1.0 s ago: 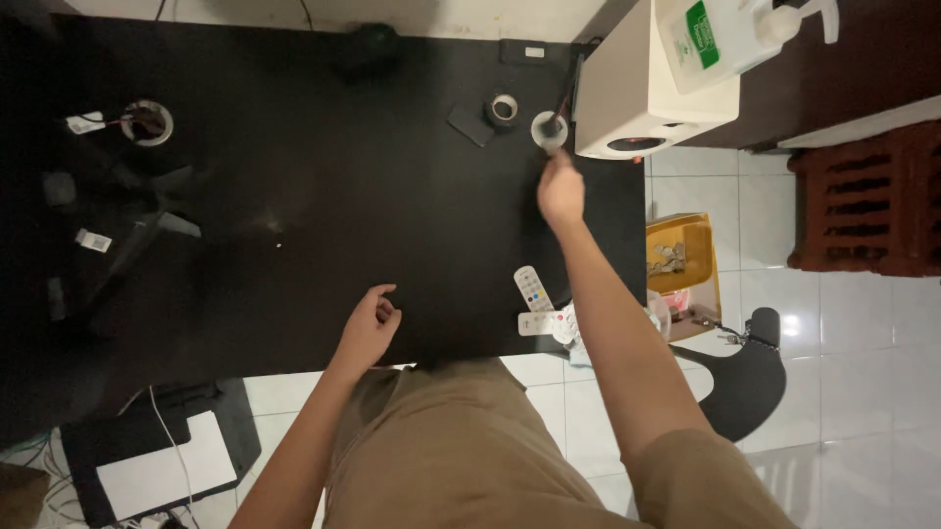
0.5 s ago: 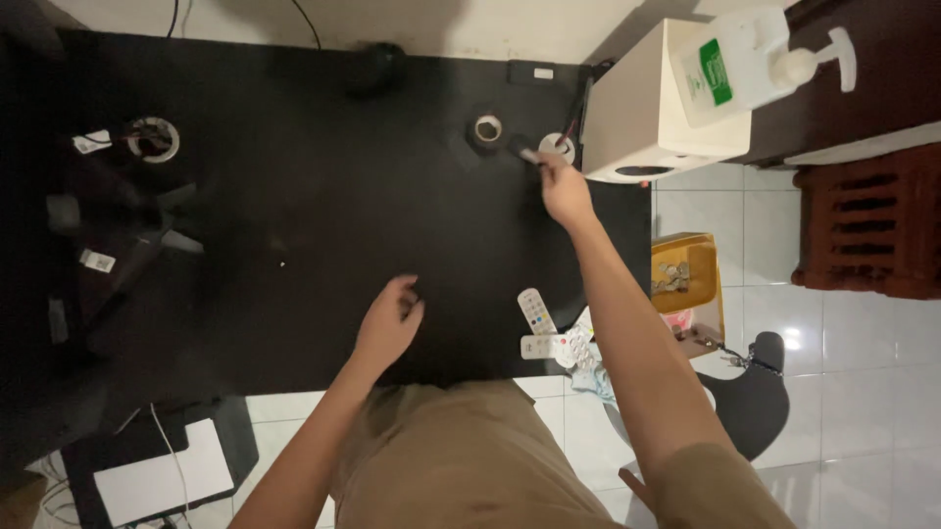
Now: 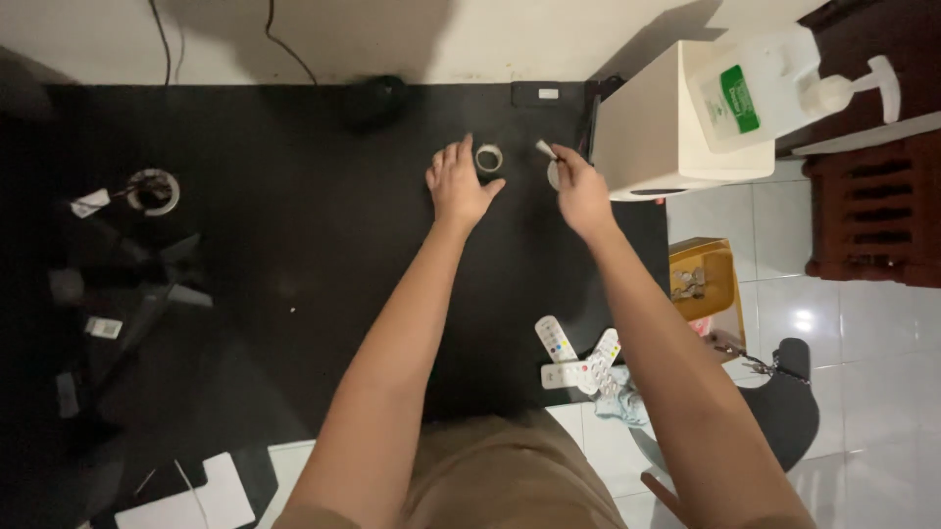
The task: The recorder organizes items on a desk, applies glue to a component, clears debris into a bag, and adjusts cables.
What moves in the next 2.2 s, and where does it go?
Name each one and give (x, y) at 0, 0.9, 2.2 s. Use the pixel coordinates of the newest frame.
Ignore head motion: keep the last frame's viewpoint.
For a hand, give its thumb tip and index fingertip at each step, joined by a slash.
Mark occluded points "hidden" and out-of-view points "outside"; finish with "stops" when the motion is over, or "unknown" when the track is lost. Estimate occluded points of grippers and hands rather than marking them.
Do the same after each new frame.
black tape roll: (488, 160) (483, 160) (460, 174)
small whitish glue tube: (547, 150) (502, 149) (534, 130)
left hand: (502, 185)/(466, 137) (494, 186)/(467, 149) (469, 192)/(443, 155)
right hand: (561, 161)/(555, 147) (526, 149)/(515, 152) (543, 135)/(541, 125)

